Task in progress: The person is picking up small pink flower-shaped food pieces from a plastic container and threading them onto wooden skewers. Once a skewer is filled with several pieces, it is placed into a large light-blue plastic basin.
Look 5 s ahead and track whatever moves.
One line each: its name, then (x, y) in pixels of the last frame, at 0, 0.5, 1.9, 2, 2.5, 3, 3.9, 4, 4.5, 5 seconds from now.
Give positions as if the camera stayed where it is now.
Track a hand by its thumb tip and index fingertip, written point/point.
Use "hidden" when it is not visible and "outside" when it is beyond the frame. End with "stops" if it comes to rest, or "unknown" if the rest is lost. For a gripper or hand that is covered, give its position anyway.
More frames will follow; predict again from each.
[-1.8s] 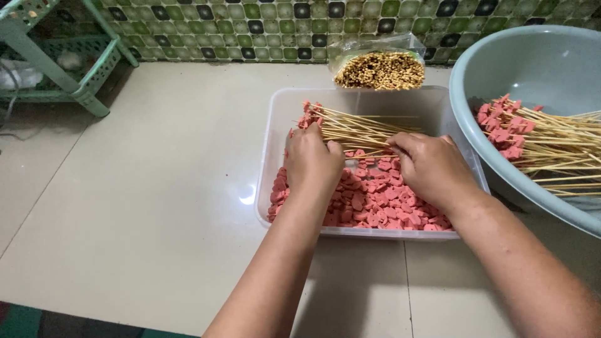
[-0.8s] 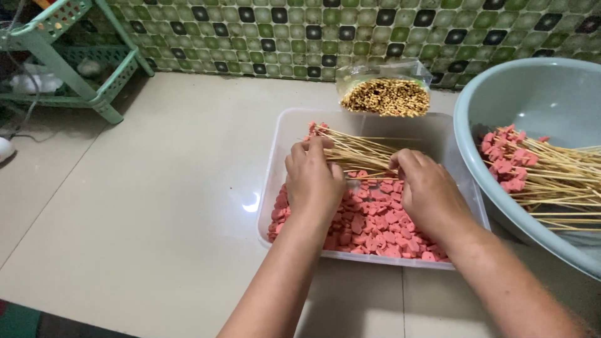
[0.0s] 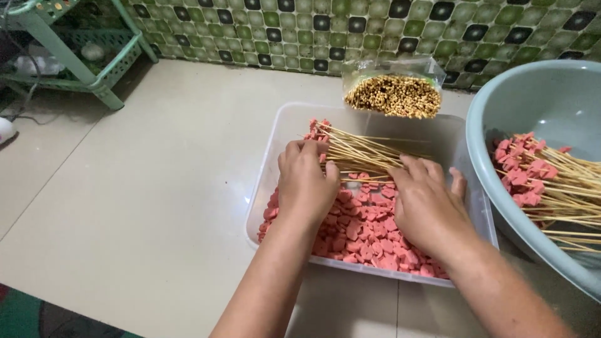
left hand: (329, 167)/(325, 153) (331, 170)/(322, 151) (332, 190)/(332, 155) (333, 191)/(333, 156) (348, 190)/(331, 157) (350, 198)/(328, 159) (342, 196)/(331, 154) stops
right hand: (405, 197)/(395, 174) (400, 192)/(389, 181) (398, 198)/(384, 181) (398, 199)/(385, 180) (398, 198)/(383, 179) (397, 198)/(382, 183) (399, 191)/(385, 175) stops

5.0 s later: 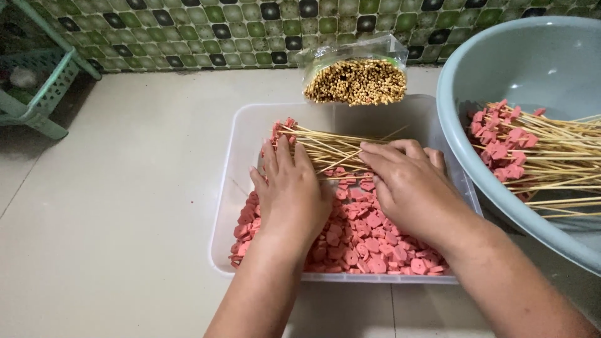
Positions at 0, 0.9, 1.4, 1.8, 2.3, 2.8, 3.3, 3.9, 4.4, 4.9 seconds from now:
thin wooden skewer: hidden hidden hidden hidden hidden (399, 153) (381, 158) (366, 160) stops
left hand: (323, 191)/(296, 148) (324, 170)/(296, 132) (336, 104)/(328, 85) (334, 90)/(336, 97) (340, 75)/(346, 75) (435, 186)/(425, 197) (364, 215)/(335, 205) (339, 213)/(342, 214) (343, 214)/(343, 205) (345, 215)/(343, 203)
right hand: (379, 179)/(363, 163) (379, 182)/(361, 165) (391, 188)/(375, 172) (404, 195)/(369, 158) (383, 180)/(364, 151) (390, 120)/(368, 124) (387, 160)/(364, 158) (381, 174)/(367, 168) (383, 172)/(371, 166) (383, 174)/(364, 169)

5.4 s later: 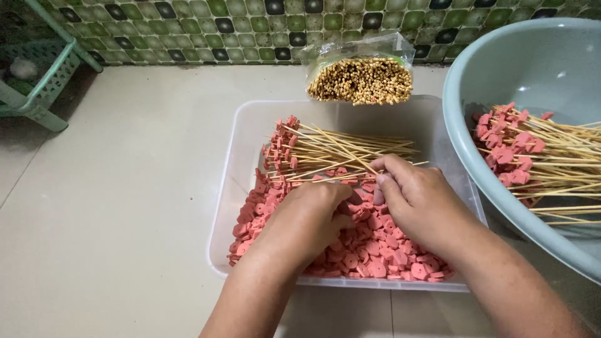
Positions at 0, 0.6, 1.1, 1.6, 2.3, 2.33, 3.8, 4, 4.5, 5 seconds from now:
thin wooden skewer: (367, 166) (365, 167) (365, 167) (366, 169) (367, 167) (367, 166) (347, 160) stops
left hand: (345, 225)/(343, 212) (344, 231)/(360, 211) (389, 267)/(376, 252) (365, 253)/(371, 249) (362, 231)/(375, 218) (359, 231)/(376, 215) (277, 152)/(270, 130) (278, 152)/(269, 131) (283, 151)/(277, 138) (286, 156)/(287, 140)
right hand: (384, 180)/(367, 175) (384, 181)/(364, 176) (385, 183)/(372, 170) (386, 182)/(373, 171) (389, 182)/(375, 171) (388, 182)/(375, 171) (385, 192)/(359, 163) stops

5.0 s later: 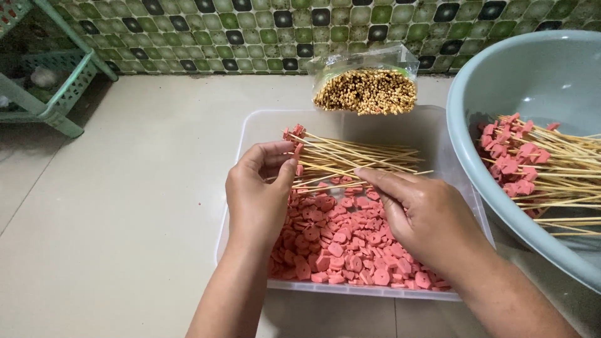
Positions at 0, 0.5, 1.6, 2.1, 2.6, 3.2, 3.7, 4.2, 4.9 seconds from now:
thin wooden skewer: hidden hidden hidden hidden hidden (325, 89) (357, 120) (397, 158) (379, 176)
left hand: (292, 165)/(292, 149) (300, 167)/(299, 149) (309, 168)/(306, 150) (343, 99)/(326, 76) (320, 105)/(331, 104) (317, 98)/(324, 86) (395, 69)/(398, 74) (428, 198)/(418, 213) (422, 258)/(416, 258)
right hand: (392, 201)/(363, 170) (392, 200)/(363, 167) (398, 191)/(380, 172) (400, 196)/(388, 180) (396, 194)/(381, 177) (395, 195)/(381, 177) (405, 191)/(388, 166) (414, 182)/(395, 154) (388, 188)/(373, 166)

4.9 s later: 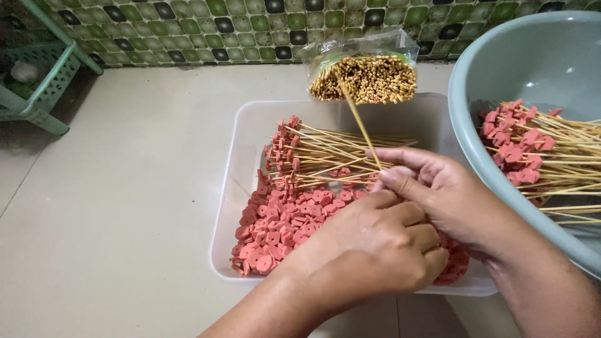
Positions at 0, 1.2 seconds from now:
thin wooden skewer: (379, 166) (390, 151)
left hand: (425, 251)/(419, 252) (381, 263)/(392, 256)
right hand: (389, 179)/(373, 156) (404, 165)/(385, 155)

